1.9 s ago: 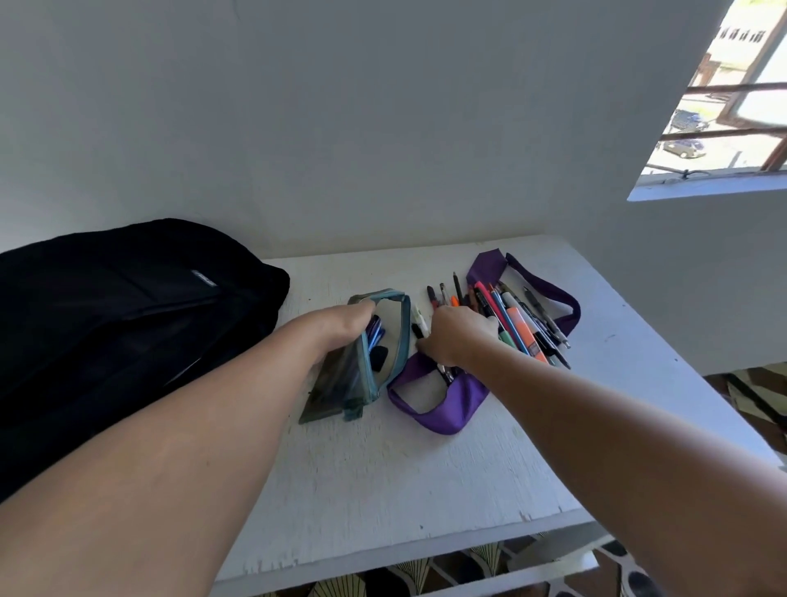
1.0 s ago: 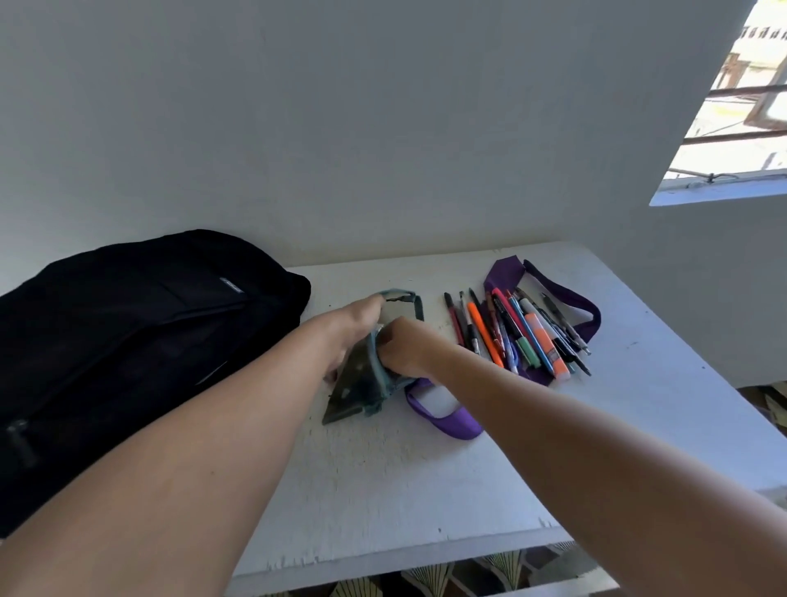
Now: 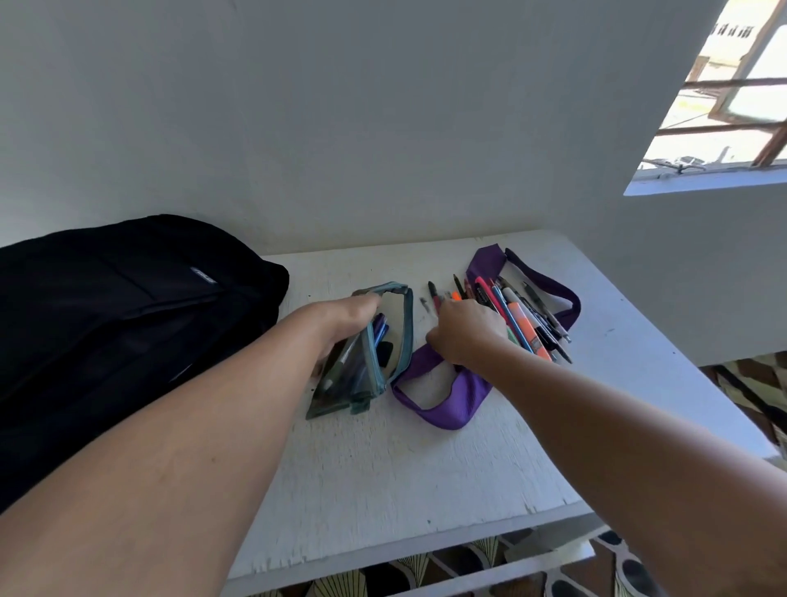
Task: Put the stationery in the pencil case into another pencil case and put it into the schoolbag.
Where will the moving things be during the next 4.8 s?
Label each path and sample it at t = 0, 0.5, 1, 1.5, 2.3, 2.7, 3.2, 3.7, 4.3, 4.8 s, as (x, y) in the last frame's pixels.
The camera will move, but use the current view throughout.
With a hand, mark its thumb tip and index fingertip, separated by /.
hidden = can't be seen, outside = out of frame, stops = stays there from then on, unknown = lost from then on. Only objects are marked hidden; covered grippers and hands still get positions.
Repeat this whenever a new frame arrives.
teal mesh pencil case: (365, 352) (365, 354) (364, 353) (363, 352) (361, 354) (375, 342) (379, 343) (381, 345) (382, 345) (371, 351)
red pen with black cap: (437, 302) (429, 303) (434, 291) (396, 303) hidden hidden hidden hidden hidden hidden
orange and grey pen bunch: (456, 298) (456, 298) (456, 298) (456, 298) (456, 298) (456, 298) (464, 329) (459, 336) (455, 278) (388, 336)
left hand: (376, 299)/(378, 334) (378, 301)/(379, 334) (378, 298)/(376, 336) (365, 282)/(377, 313) (389, 271)/(380, 297) (381, 274)/(367, 304) (381, 283)/(377, 309) (391, 282)/(384, 307) (389, 284)/(380, 310) (394, 276)/(372, 312)
right hand: (441, 327)/(450, 323) (450, 329)/(450, 321) (427, 298)/(435, 316) (376, 330)/(377, 346) (378, 341)/(381, 296) (438, 288)/(444, 290) (451, 316)/(474, 331) (443, 316)/(462, 337) (445, 273)/(445, 283) (388, 313)/(395, 323)

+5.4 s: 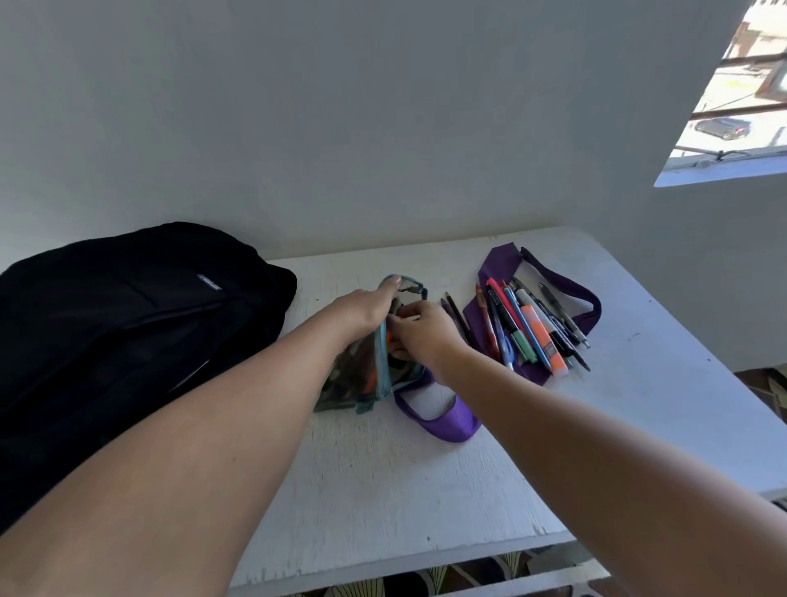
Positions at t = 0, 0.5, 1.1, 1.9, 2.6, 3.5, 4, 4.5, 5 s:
teal mesh pencil case: (368, 357) (384, 351) (383, 353) (370, 357) (379, 352) (382, 356) (383, 356) (370, 358) (375, 358)
orange and grey pen bunch: (376, 363) (394, 361) (394, 361) (394, 361) (410, 368) (450, 351) stops
black and grey pen bunch: (457, 320) (454, 336) (448, 342) (399, 325) (397, 329) (397, 329) hidden hidden hidden
red-brown pen bunch: (487, 320) (487, 320) (487, 320) (487, 320) (487, 320) (471, 325) (456, 312) (386, 342) hidden
left hand: (398, 274)/(369, 304) (404, 283)/(371, 303) (404, 287)/(371, 303) (401, 282)/(373, 308) (400, 284)/(371, 303) (407, 290)/(370, 304) (412, 291)/(372, 305) (403, 282)/(374, 305) (415, 295)/(380, 313)
right hand: (384, 314)/(393, 320) (452, 303)/(468, 316) (443, 325)/(468, 334) (388, 330)/(392, 346) (427, 338)/(440, 334) (471, 322)/(485, 314) (478, 314)/(481, 308) (388, 335)/(394, 351) (404, 341)/(422, 339)

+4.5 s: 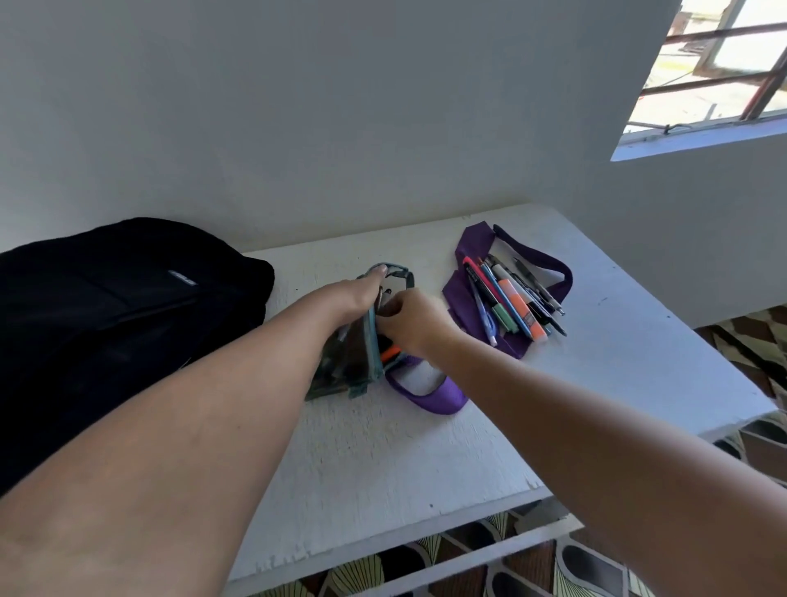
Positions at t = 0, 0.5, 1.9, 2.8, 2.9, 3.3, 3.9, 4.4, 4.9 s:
teal mesh pencil case: (357, 343) (362, 343) (403, 330) (402, 329) (401, 330) (399, 330) (395, 333) stops
blue pens and green marker bunch: (492, 309) (492, 309) (492, 309) (476, 294) (473, 289) (483, 257) (430, 298) (413, 319) (413, 319)
left hand: (385, 265)/(356, 291) (398, 277)/(363, 298) (403, 285)/(388, 301) (401, 288)/(379, 300) (399, 287)/(378, 299) (402, 287)/(384, 306) (398, 276)/(382, 306) (386, 270)/(373, 297) (385, 286)/(376, 320)
right hand: (375, 318)/(382, 333) (390, 323)/(408, 320) (484, 284)/(488, 284) (489, 309)/(488, 292) (495, 305)/(488, 289) (476, 265)/(483, 266) (421, 289)/(426, 294) (444, 309)/(456, 310) (437, 337)/(455, 311)

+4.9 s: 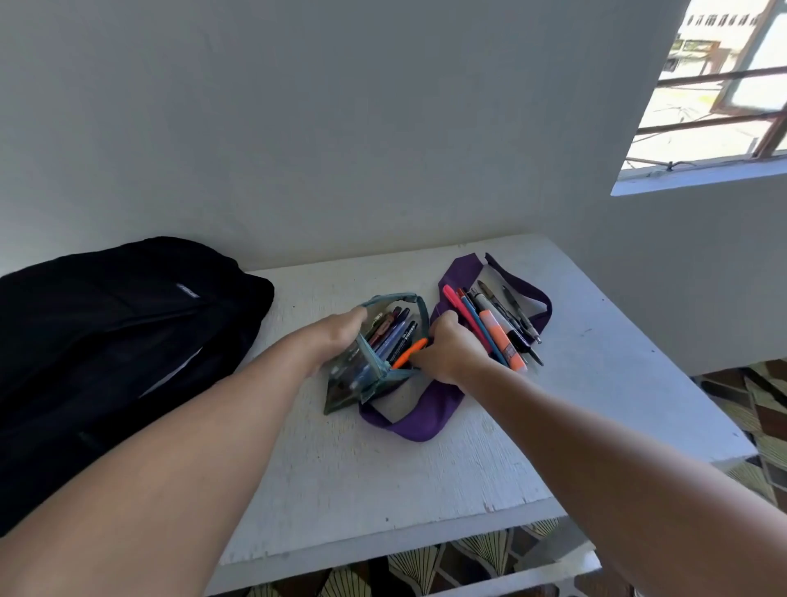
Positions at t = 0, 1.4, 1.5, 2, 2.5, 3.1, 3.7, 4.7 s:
peach highlighter: (502, 340) (484, 306) (458, 301) (391, 331) stops
pink pen and blue pencil bunch: (467, 316) (467, 316) (467, 316) (467, 316) (456, 313) (462, 276) (413, 314) (389, 327)
left hand: (368, 306)/(363, 338) (397, 313)/(361, 327) (389, 308)/(360, 324) (380, 309)/(360, 324) (385, 312)/(357, 330) (388, 309)/(359, 326) (382, 298)/(357, 324) (392, 293)/(381, 300)
right hand: (416, 357)/(436, 333) (475, 292)/(488, 307) (454, 288)/(453, 301) (473, 303)/(478, 313) (470, 334)/(477, 335) (462, 290)/(471, 302) (391, 329)/(395, 336) (374, 333)/(408, 320)

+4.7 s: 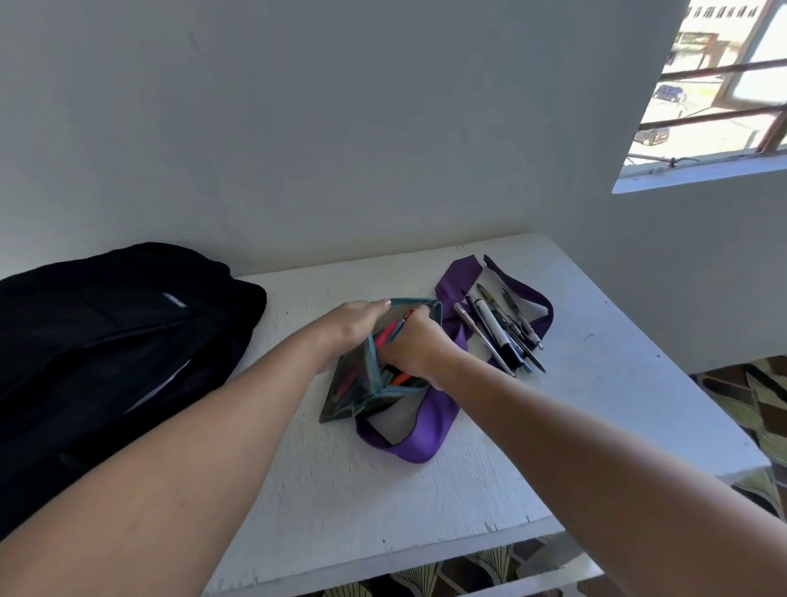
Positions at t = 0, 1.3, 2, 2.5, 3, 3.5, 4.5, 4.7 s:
teal mesh pencil case: (371, 366) (390, 354) (391, 355) (391, 354) (381, 360) (372, 357) (387, 354) (388, 356)
pink pen and blue pencil bunch: (382, 340) (365, 356) stops
beige and black pen bunch: (484, 338) (454, 307) (461, 320) (477, 305) (431, 326) (408, 328) hidden hidden
left hand: (387, 299)/(377, 306) (394, 302)/(372, 317) (395, 303)/(374, 325) (395, 304)/(373, 323) (392, 302)/(372, 323) (389, 286)/(392, 316) (402, 302)/(366, 317) (403, 304)/(366, 320)
right hand: (369, 341)/(405, 326) (469, 328)/(477, 337) (487, 331)/(497, 318) (500, 319)/(502, 314) (439, 298)/(439, 305) (381, 316)/(406, 314) (486, 319)/(500, 317) (483, 325)/(499, 318)

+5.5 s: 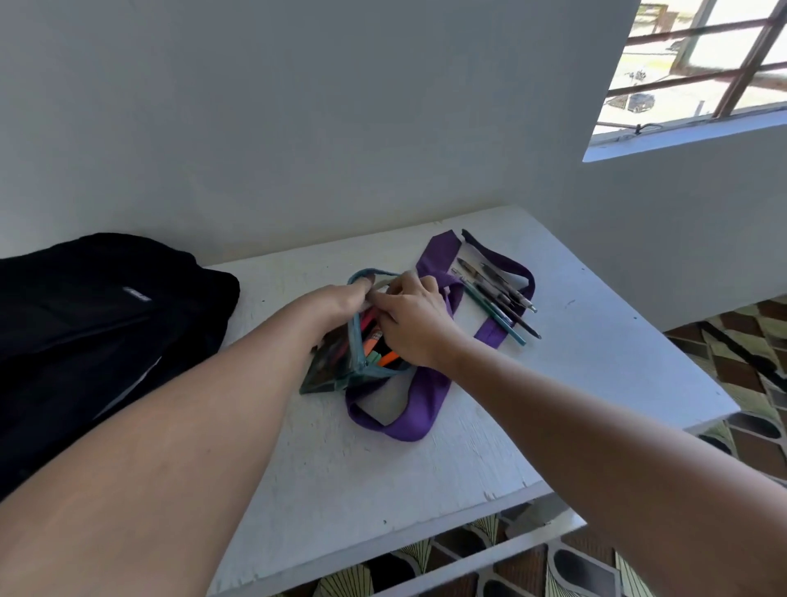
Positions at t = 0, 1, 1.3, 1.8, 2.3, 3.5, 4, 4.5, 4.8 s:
teal mesh pencil case: (352, 342) (371, 334) (371, 334) (362, 343) (353, 342) (369, 338) (371, 338) (370, 340) (361, 343)
white marker with black cap: (375, 299) (375, 316) stops
green pencil: (492, 311) (468, 304) (475, 263) (395, 283) (365, 322) (402, 331) stops
dark grey pen bunch: (500, 297) (500, 297) (500, 297) (500, 297) (500, 297) (503, 265) (495, 270) (460, 221) (418, 270)
left hand: (372, 277)/(356, 306) (391, 284)/(345, 300) (391, 284)/(345, 299) (382, 280)/(357, 305) (379, 288)/(367, 331) (393, 296)/(344, 312) (394, 289)/(345, 311) (382, 273)/(355, 302) (375, 271)/(357, 296)
right hand: (379, 309)/(364, 296) (478, 312)/(486, 315) (484, 277)/(486, 281) (392, 284)/(400, 287) (395, 315)/(367, 299) (495, 268)/(496, 272) (499, 294)/(490, 289) (404, 244)/(399, 239) (393, 282)/(388, 271)

